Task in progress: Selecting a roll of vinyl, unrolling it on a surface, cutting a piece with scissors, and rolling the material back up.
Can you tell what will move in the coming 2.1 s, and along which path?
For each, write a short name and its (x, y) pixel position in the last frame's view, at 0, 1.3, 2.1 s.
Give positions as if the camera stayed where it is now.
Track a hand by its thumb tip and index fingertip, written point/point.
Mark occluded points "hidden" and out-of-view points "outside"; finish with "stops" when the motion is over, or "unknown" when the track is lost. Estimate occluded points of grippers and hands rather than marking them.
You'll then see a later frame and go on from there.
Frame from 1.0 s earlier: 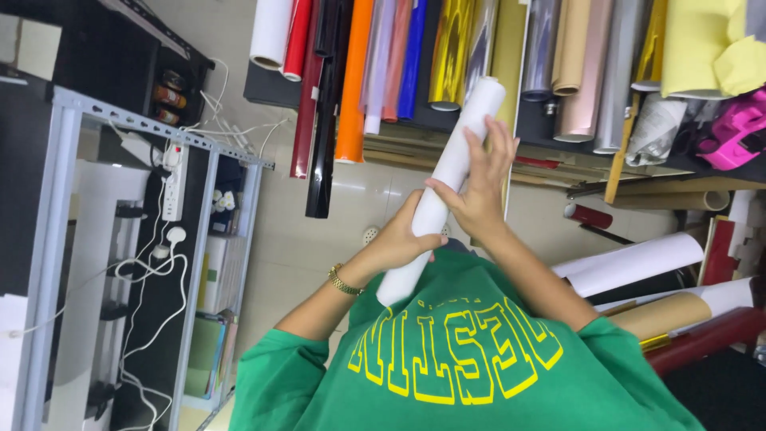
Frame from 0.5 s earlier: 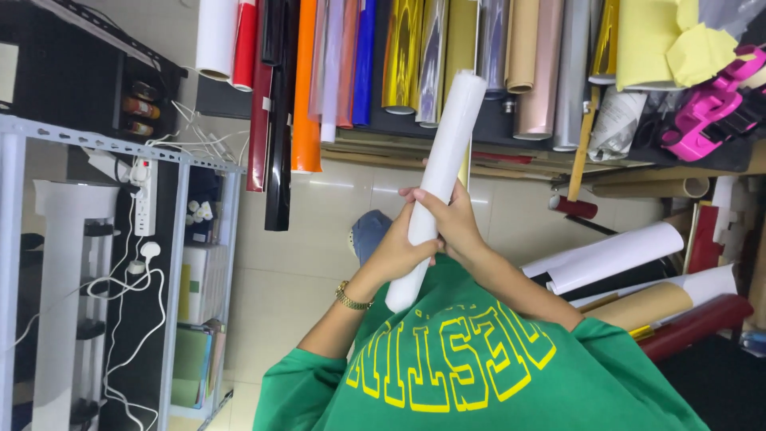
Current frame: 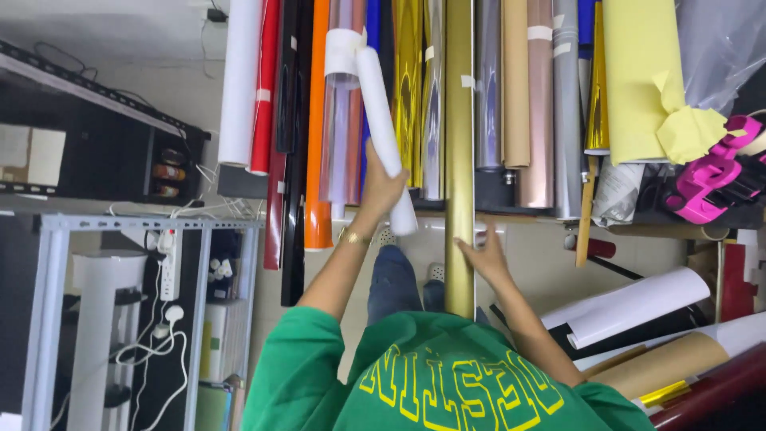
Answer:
short white vinyl roll: (384, 139) (378, 82) (378, 82)
tan kraft-colored roll: (516, 79) (514, 70) (432, 68)
left hand: (411, 170)/(374, 135) (467, 182)/(464, 156) (449, 165)/(444, 123)
right hand: (451, 241)/(485, 217) (505, 132)/(500, 131) (508, 186)/(552, 152)

